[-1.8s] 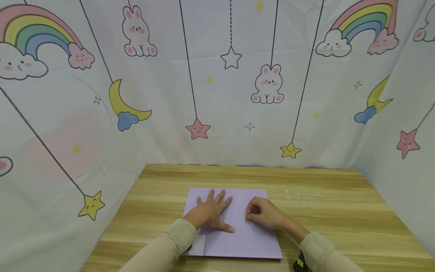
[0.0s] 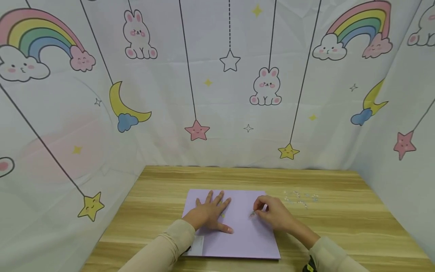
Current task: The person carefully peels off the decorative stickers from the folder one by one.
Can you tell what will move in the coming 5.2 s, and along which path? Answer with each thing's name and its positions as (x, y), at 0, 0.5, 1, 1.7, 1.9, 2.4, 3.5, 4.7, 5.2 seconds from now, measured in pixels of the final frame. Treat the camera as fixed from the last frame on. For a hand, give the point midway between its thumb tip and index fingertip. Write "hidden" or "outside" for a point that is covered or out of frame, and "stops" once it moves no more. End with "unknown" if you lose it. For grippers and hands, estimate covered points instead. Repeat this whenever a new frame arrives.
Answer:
purple flower sticker: (252, 215) (260, 203) (272, 200) (290, 201) (297, 200) (310, 201) (313, 208) hidden hidden
right hand: (251, 209) (260, 200) (272, 197) (289, 198) (295, 197) (309, 199) (308, 208) (302, 197) (290, 188)

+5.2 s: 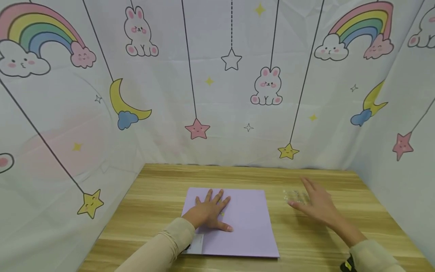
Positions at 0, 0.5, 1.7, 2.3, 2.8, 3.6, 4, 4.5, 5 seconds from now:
right hand: (290, 188) (279, 191) (254, 191) (236, 192) (223, 197) (221, 198) stops

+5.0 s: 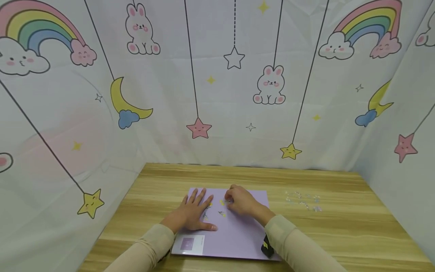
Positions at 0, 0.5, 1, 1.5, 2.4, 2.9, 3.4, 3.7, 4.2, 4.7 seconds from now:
yellow flower sticker: (224, 202) (224, 203) (224, 203) (223, 203) (223, 203) (224, 203) (225, 203) (229, 204) (247, 201) (270, 197)
right hand: (223, 202) (222, 202) (223, 202) (224, 202) (224, 202) (225, 201) (227, 201) (230, 202) (247, 199) (268, 195)

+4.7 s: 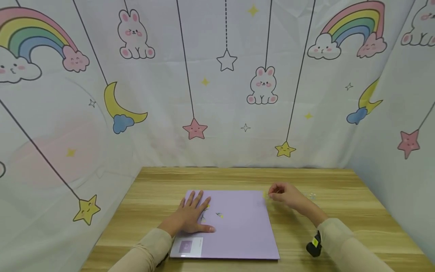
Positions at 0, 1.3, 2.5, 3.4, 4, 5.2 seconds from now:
lilac folder: (225, 224) (225, 224) (225, 224) (225, 224) (226, 223) (212, 221)
yellow flower sticker: (266, 196) (286, 199) (286, 206) stops
right hand: (264, 194) (286, 198) (284, 208) (260, 206) (247, 218) (236, 249)

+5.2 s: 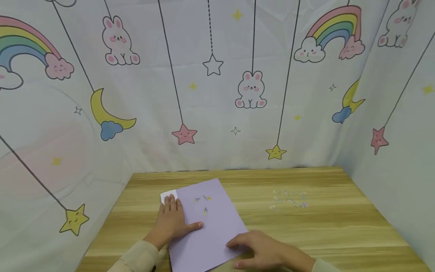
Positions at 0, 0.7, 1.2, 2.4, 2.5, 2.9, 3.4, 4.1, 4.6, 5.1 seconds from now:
yellow flower sticker: (208, 199) (208, 199) (208, 199) (208, 199) (208, 199) (214, 208) stops
left hand: (187, 209) (196, 210) (197, 213) stops
right hand: (227, 251) (220, 256) (214, 223) (212, 206) stops

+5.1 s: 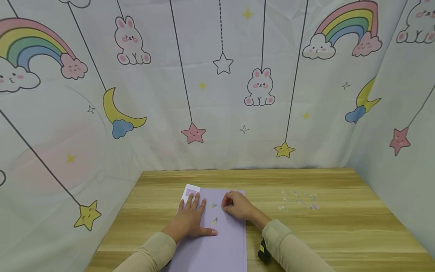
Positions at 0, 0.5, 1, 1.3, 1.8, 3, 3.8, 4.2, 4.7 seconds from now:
yellow flower sticker: (223, 208) (223, 207) (224, 208) (225, 208) (226, 209) (267, 197) (296, 203) (297, 203) (298, 209)
right hand: (220, 206) (220, 205) (220, 206) (222, 206) (225, 204) (264, 194) (293, 200) (294, 201) (296, 208)

